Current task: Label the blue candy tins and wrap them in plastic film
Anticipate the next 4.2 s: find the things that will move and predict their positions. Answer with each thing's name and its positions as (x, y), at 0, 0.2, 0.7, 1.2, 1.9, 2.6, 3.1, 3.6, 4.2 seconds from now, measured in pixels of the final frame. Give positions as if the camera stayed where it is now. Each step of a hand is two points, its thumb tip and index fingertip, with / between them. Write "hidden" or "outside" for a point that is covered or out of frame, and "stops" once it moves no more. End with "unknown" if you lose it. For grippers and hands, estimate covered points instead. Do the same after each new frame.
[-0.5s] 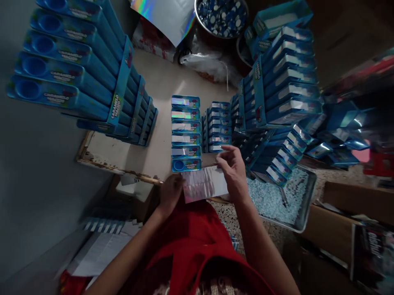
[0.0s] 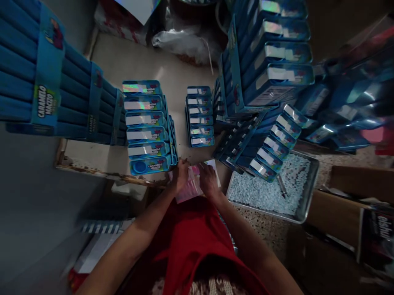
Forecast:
six-pack of blue candy tins: (147, 128) (147, 128) (147, 128) (147, 128) (147, 128) (143, 130) (139, 125) (159, 105) (199, 64)
holographic sticker strip: (139, 151) (139, 151) (139, 151) (139, 151) (139, 151) (143, 150) (140, 148) (167, 137) hidden
holographic sticker strip: hidden hidden hidden (187, 203) (132, 172) (149, 165) (139, 162) (170, 152) hidden
left hand: (188, 168)/(191, 167) (189, 168)/(192, 168) (189, 169)/(191, 169) (180, 198)/(182, 195) (111, 170)/(114, 176) (133, 147)/(129, 133) (140, 133)/(140, 128) unknown
right hand: (203, 175)/(198, 166) (199, 174)/(192, 166) (205, 189)/(203, 187) (193, 207)/(198, 207) (147, 168)/(152, 172) (153, 170)/(166, 156) (145, 161)/(162, 144) (184, 141)/(189, 129) (177, 109)/(190, 92)

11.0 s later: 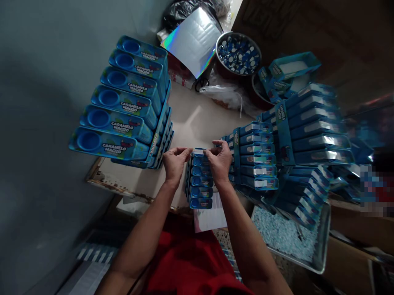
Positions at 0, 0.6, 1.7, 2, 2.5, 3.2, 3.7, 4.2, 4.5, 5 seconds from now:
sheet of holographic sticker strips: (209, 215) (209, 215) (214, 211) (213, 213) (215, 213) (220, 210) (214, 212) stops
holographic sticker strip: hidden hidden hidden hidden hidden (240, 220) (245, 230) (223, 206) (199, 170) (197, 159)
left hand: (194, 148)/(190, 150) (195, 149)/(189, 150) (219, 194)/(219, 194) (217, 194)/(216, 195) (218, 197)/(218, 196) (223, 195)/(223, 192) (247, 228)/(239, 223) (219, 211)/(211, 208) (193, 173)/(191, 168) (189, 161)/(188, 156)
right hand: (206, 151)/(212, 143) (206, 149)/(215, 143) (227, 202)/(223, 191) (227, 213)/(223, 206) (231, 207)/(227, 206) (241, 222)/(241, 224) (264, 236)/(264, 239) (238, 215)/(239, 216) (210, 173)/(211, 176) (207, 162)/(206, 164)

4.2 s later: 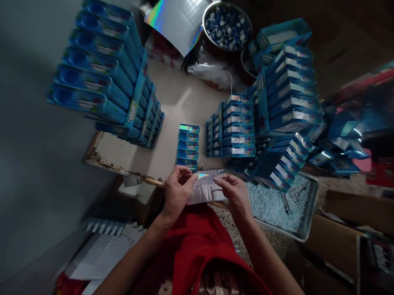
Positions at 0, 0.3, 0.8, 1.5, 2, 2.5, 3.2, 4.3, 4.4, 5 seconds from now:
holographic sticker strip: (206, 175) (184, 144) (184, 137) stops
holographic sticker strip: hidden hidden hidden hidden hidden (189, 154) (180, 146) stops
left hand: (196, 174)/(190, 173) (173, 142)/(172, 139) (172, 134)/(171, 130) (174, 139)/(169, 136) (180, 157)/(175, 159) (184, 155)/(182, 157) (175, 142)/(171, 147) (190, 190)/(188, 189) (210, 187)/(211, 182) (215, 173)/(216, 174)
right hand: (214, 177)/(216, 181) (190, 143)/(193, 147) (190, 136)/(190, 139) (191, 125)/(200, 136) (190, 136)/(200, 147) (190, 145)/(198, 146) (189, 143)/(195, 139) (207, 179)/(209, 172) (219, 191)/(220, 185) (225, 185)/(221, 173)

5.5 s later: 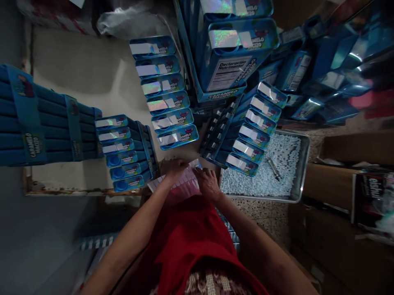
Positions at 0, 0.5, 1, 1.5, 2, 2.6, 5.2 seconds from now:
holographic sticker strip: hidden (199, 182) (162, 197) (106, 165) (115, 162) (119, 161) (119, 161)
holographic sticker strip: hidden hidden hidden hidden hidden (111, 185) (122, 174)
left hand: (189, 165)/(189, 168) (182, 164)/(189, 166) (150, 198)/(153, 201) (93, 164)/(99, 167) (103, 164)/(112, 165) (89, 182)/(101, 174) (161, 193)/(158, 187)
right hand: (200, 179)/(193, 170) (204, 186)/(204, 186) (168, 196)/(173, 196) (113, 159)/(124, 163) (121, 158)/(138, 156) (110, 155)/(134, 154) (199, 182)/(198, 175)

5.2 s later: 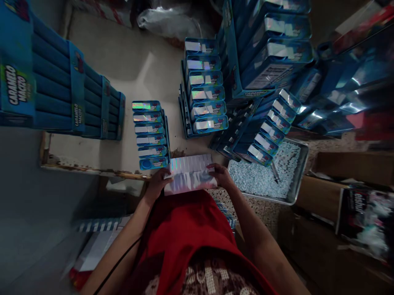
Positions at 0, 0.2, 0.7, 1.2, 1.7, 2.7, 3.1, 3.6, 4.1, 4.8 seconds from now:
sheet of holographic sticker strips: (190, 174) (191, 177) (186, 191) (170, 201) (163, 197) (167, 186) (166, 189) (169, 183) (173, 183) (179, 183)
left hand: (173, 179)/(170, 174) (177, 183)/(176, 176) (172, 186)/(171, 186) (165, 189)/(165, 188) (149, 188)/(154, 186) (147, 179)/(150, 180) (150, 183)/(149, 183) (150, 175)/(148, 174) (151, 173)/(148, 174) (155, 173)/(155, 175)
right hand: (209, 173)/(208, 167) (211, 178)/(209, 170) (208, 180)/(208, 180) (172, 190)/(172, 192) (181, 181)/(182, 181) (181, 180)/(182, 175) (182, 175)/(187, 181) (186, 174)/(188, 175) (192, 169)/(194, 171) (200, 164)/(201, 171)

